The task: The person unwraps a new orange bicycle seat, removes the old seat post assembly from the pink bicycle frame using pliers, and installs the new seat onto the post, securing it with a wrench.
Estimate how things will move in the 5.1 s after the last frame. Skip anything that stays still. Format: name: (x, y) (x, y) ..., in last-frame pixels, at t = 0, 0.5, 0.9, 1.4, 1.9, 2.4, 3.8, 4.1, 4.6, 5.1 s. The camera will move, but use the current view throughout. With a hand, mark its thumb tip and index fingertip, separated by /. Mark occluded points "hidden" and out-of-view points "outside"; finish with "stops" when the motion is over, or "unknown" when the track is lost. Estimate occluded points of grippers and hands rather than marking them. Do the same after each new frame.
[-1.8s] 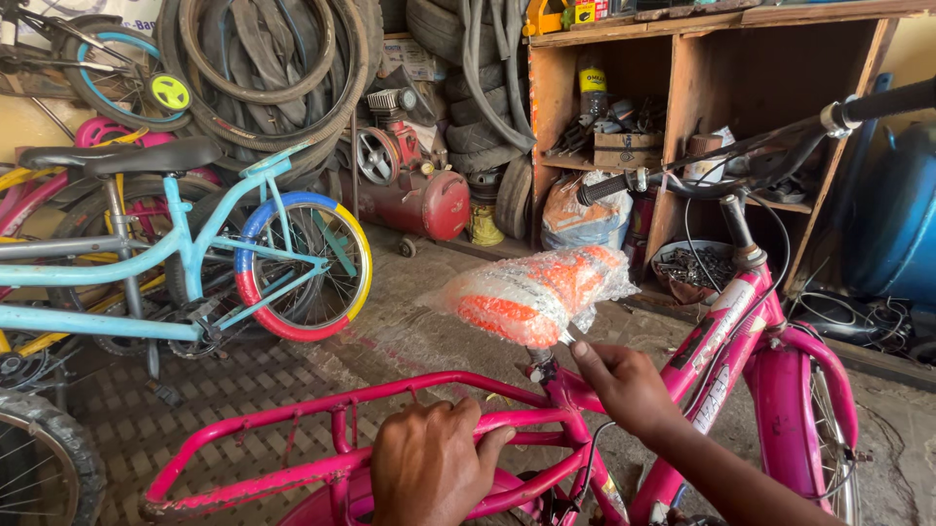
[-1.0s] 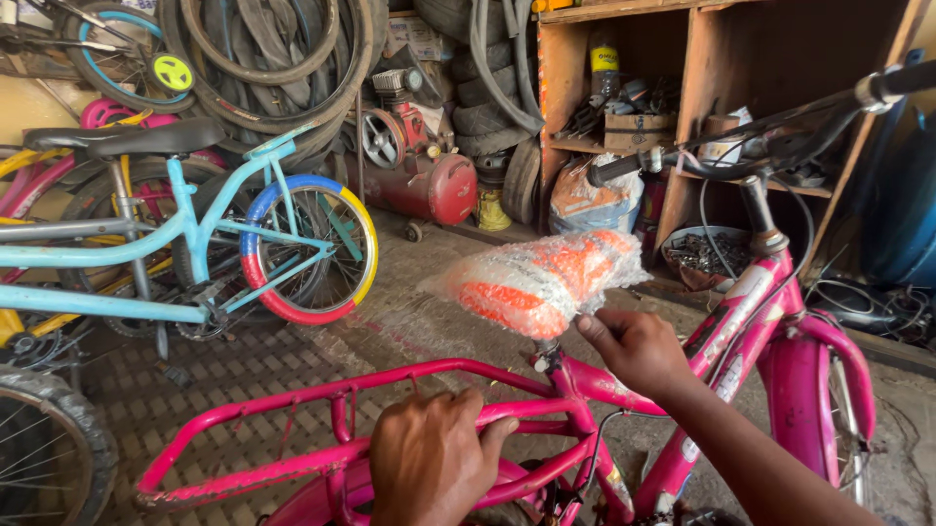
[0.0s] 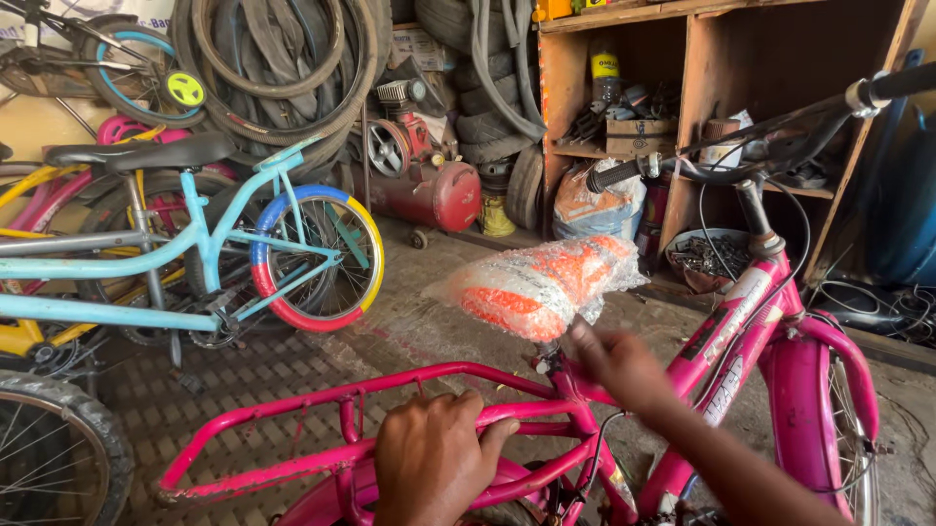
pink bicycle with orange seat: (576, 392) (561, 396) (574, 389) (576, 385) (581, 385) (575, 381) (570, 375) (577, 373) (586, 381) (578, 383)
small metal wrench: (573, 323) (560, 336) (567, 335) (569, 333) (582, 317) (587, 319) (589, 305) (584, 311) (578, 323) (574, 311)
right hand: (575, 329)/(586, 365) (564, 344)/(547, 371) (574, 343)/(579, 371) (579, 344)/(593, 380) (587, 321)/(601, 337) (581, 327)/(596, 329) (592, 308)/(602, 309) (599, 322)/(606, 321) (593, 337)/(594, 356) (579, 316)/(579, 322)

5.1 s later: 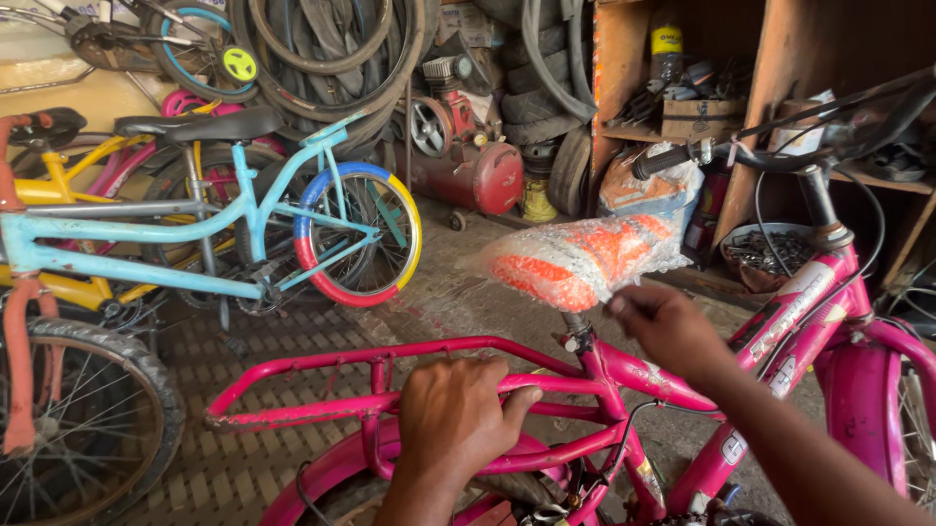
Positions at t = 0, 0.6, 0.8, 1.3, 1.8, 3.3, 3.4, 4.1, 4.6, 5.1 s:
small metal wrench: (607, 300) (596, 315) (602, 323) (614, 322) (608, 307) (617, 294) (619, 294) (614, 301) (606, 309) (606, 325)
right hand: (612, 305)/(611, 312) (607, 332)/(599, 358) (613, 343)/(604, 374) (638, 337)/(635, 338) (620, 318)/(622, 325) (633, 301)/(646, 304) (630, 303)/(641, 306) (613, 308)/(632, 320) (602, 320)/(613, 341) (616, 336)/(620, 354)

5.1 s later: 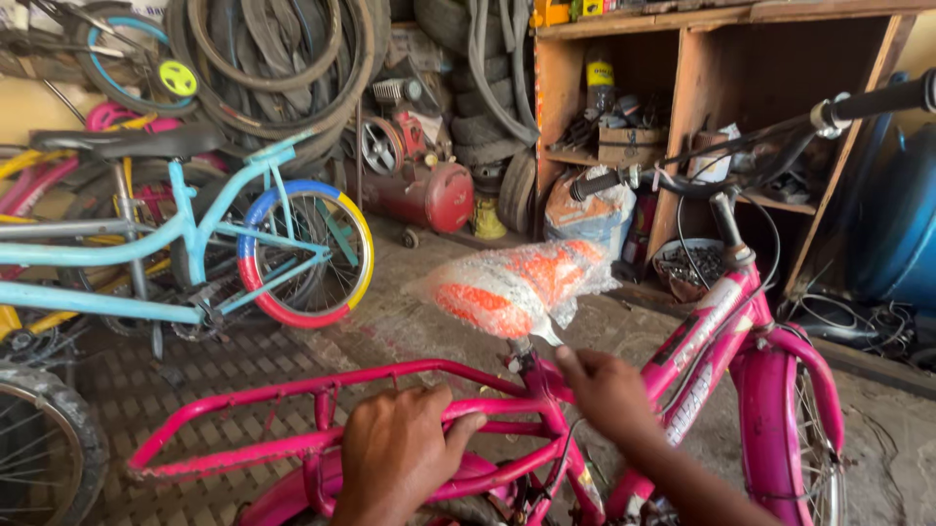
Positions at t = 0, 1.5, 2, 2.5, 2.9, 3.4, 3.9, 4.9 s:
pink bicycle with orange seat: (544, 389) (533, 390) (554, 381) (554, 380) (548, 385) (541, 388) (595, 394) (579, 414)
small metal wrench: (550, 335) (554, 340) (578, 314) (570, 313) (554, 323) (549, 333) (550, 358) (549, 400)
left hand: (482, 418)/(443, 410) (484, 419)/(448, 406) (482, 417)/(444, 410) (483, 420)/(446, 412) (485, 416)/(447, 410) (483, 415)/(450, 404) (420, 383)/(383, 361) (290, 430)/(257, 410)
right hand: (558, 345)/(564, 362) (548, 337)/(552, 363) (572, 325)/(597, 338) (566, 326)/(579, 332) (546, 331)/(552, 349) (549, 337)/(538, 370) (541, 369)/(539, 411) (529, 417)/(514, 449)

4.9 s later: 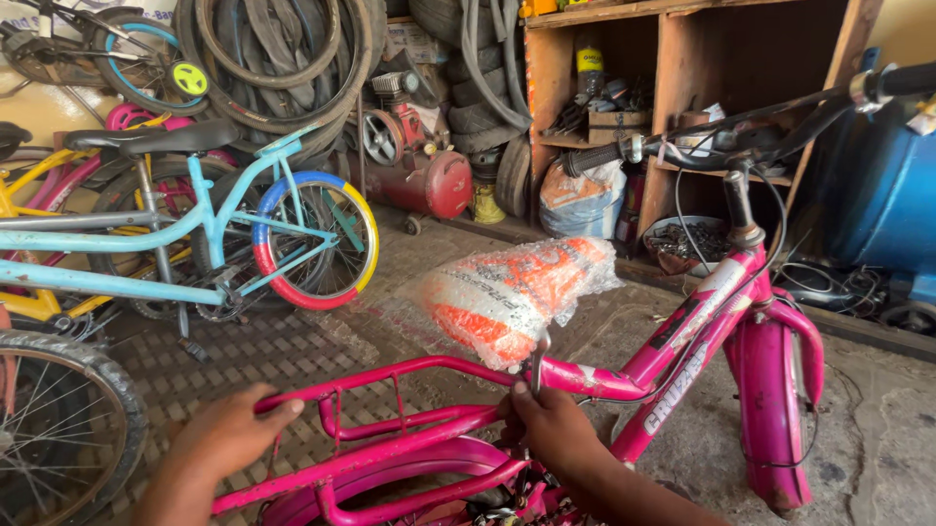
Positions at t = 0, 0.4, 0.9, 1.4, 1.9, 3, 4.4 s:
pink bicycle with orange seat: (563, 380) (551, 354) (550, 347) (544, 363) (554, 357) (544, 348) (567, 380)
small metal wrench: (535, 368) (531, 328) (627, 316) hidden hidden hidden hidden
left hand: (304, 401)/(272, 386) (398, 388)/(376, 371) (429, 367)/(387, 352) (458, 372)/(437, 359) (469, 398)/(443, 388) (489, 367)/(451, 364) (409, 353)/(377, 336)
right hand: (518, 383)/(505, 412) (517, 352)/(501, 370) (614, 335)/(618, 347) (621, 313)/(633, 315) (545, 200)/(553, 150) (535, 197)/(554, 184) (541, 268)/(573, 285)

